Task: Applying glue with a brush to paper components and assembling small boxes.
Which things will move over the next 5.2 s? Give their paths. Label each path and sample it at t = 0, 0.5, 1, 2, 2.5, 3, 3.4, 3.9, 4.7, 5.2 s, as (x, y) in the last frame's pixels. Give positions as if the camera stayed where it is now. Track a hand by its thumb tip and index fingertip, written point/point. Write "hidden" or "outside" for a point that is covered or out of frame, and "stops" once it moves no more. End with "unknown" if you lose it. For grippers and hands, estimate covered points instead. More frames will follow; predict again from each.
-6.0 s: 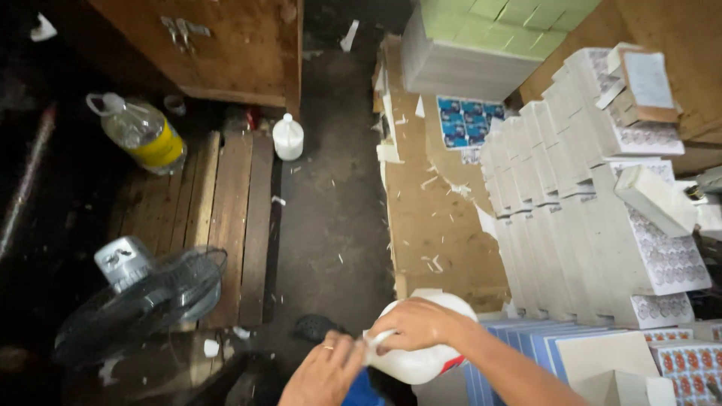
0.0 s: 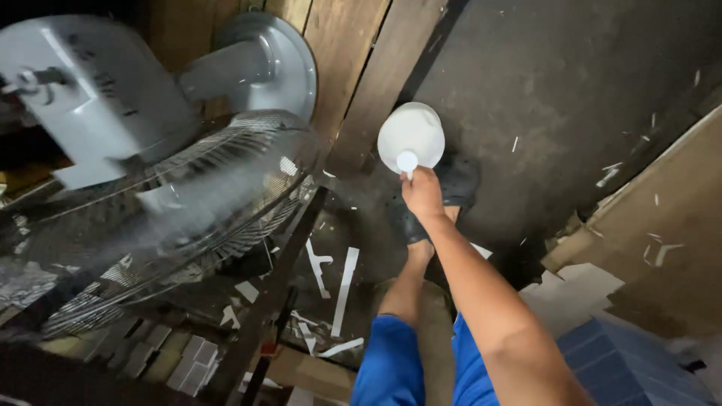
large white plastic glue jug: (411, 138) (405, 222) stops
right hand: (407, 180)/(409, 180) (487, 235)/(480, 226) (557, 149)/(580, 169) outside unknown

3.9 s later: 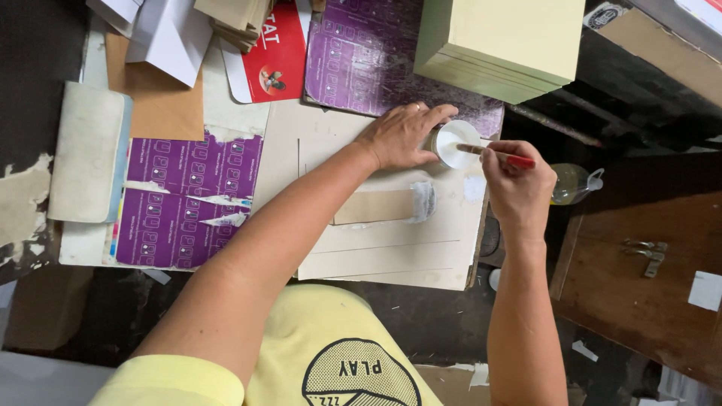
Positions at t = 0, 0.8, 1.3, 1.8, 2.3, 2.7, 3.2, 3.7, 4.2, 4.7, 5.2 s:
wooden brush with red-tipped handle: (495, 155) (503, 179) (504, 216) (403, 214) (425, 205) (462, 210) (462, 206) (435, 228) (463, 226) (459, 209) (411, 210)
left hand: (437, 162)/(455, 109) (437, 161)/(455, 113) (366, 153)/(377, 140) (333, 216)/(340, 203) (332, 211)/(339, 200) (335, 210)/(341, 200) (336, 210)/(342, 200) (338, 208)/(343, 199) (337, 208)/(342, 198) (338, 207)/(340, 197) (329, 195)/(332, 180)
right hand: (486, 151)/(493, 148) (521, 182)/(514, 189) (522, 222)/(522, 213) (401, 216)/(404, 208) (414, 209)/(420, 200) (452, 208)/(459, 204) (452, 207)/(461, 201) (439, 228)/(448, 221) (456, 225)/(464, 219) (450, 210)/(457, 205) (410, 210)/(411, 205)

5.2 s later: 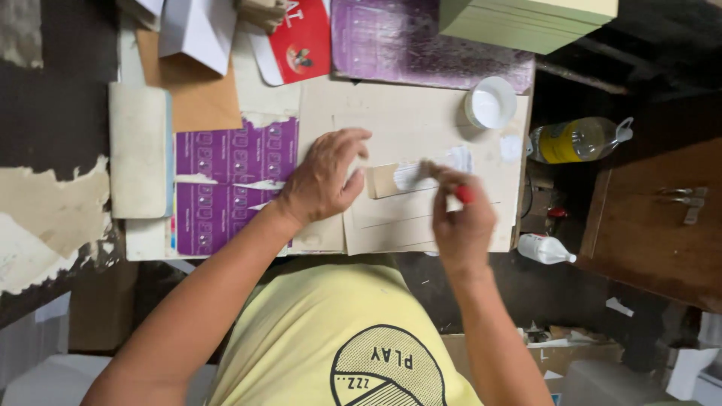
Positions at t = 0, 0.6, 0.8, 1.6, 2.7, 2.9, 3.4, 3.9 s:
wooden brush with red-tipped handle: (444, 180) (431, 192) (410, 193) (409, 205) (436, 213) (427, 220) (428, 191) (424, 187)
left hand: (360, 173)/(361, 158) (344, 162)/(351, 125) (345, 162)/(352, 124) (341, 162)/(349, 124) stops
right hand: (445, 181)/(447, 175) (424, 197)/(428, 192) (416, 197)/(421, 193) (417, 211)/(420, 206) (437, 224)/(437, 221) (425, 224)/(426, 221) (420, 193)/(422, 188) (425, 191)/(428, 185)

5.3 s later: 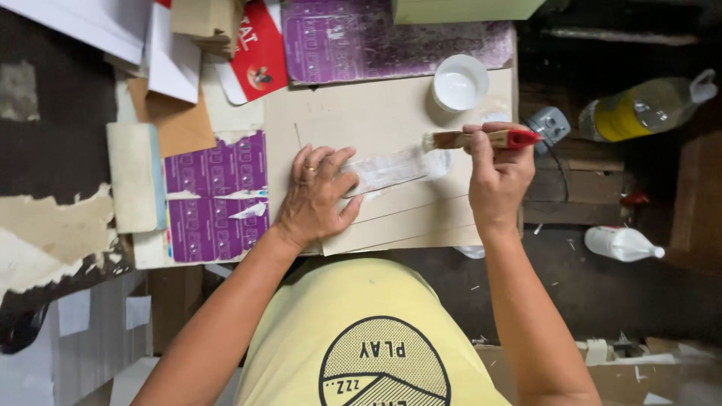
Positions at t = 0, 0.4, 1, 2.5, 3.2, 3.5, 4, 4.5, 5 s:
wooden brush with red-tipped handle: (481, 140) (486, 139) (486, 175) (487, 178) (475, 175) stops
brown paper strip: (386, 170) (386, 170) (386, 170) (386, 174) (366, 174) (365, 172) (421, 164) (468, 179) (483, 191)
left hand: (359, 199)/(351, 185) (360, 200)/(352, 186) (360, 201)/(349, 186) (359, 185)/(352, 176) (360, 185)/(354, 160) (358, 190)/(345, 155) (361, 194)/(356, 181) stops
right hand: (474, 133)/(484, 127) (481, 130)/(490, 124) (475, 166)/(481, 159) (487, 197)/(500, 197) (372, 187)/(364, 165) (367, 179)/(367, 167) (433, 171)/(443, 169) (493, 196)/(499, 199) (505, 213)/(508, 217)

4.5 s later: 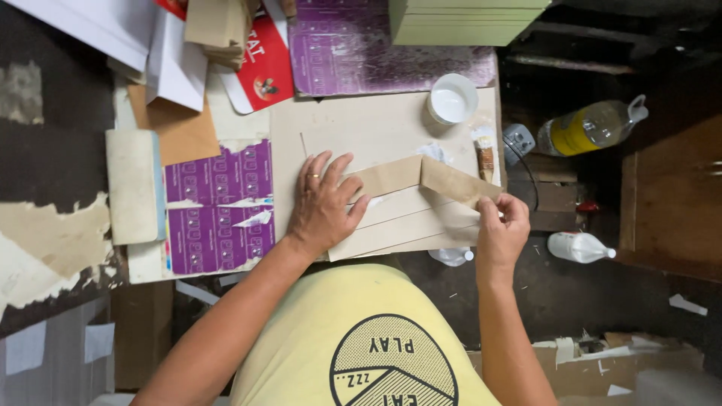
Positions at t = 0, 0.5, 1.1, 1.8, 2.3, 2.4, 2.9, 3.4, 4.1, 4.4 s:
brown paper strip: (459, 185) (474, 196) (512, 283) (512, 279) (466, 299) (456, 302) (419, 324) (399, 333) (400, 291) (395, 280)
pale yellow paper pad: hidden hidden outside (452, 23) (279, 147) (275, 168) (296, 172) (295, 163) (301, 157) (301, 157)
left hand: (366, 200)/(357, 187) (369, 202)/(355, 188) outside (403, 3)/(415, 18) (263, 203)/(258, 167) (263, 217)/(260, 185) (272, 235)/(264, 209) (277, 238)/(258, 205) (380, 320)/(382, 269) (357, 294)/(371, 277)
right hand: (485, 200)/(490, 203) (497, 215)/(500, 219) (529, 298)/(545, 297) (536, 315)/(548, 311) (499, 335)/(506, 325) (484, 340)/(490, 325) (451, 347)/(455, 333) (422, 351)/(428, 342) (396, 340)/(398, 336) (407, 307)/(415, 311)

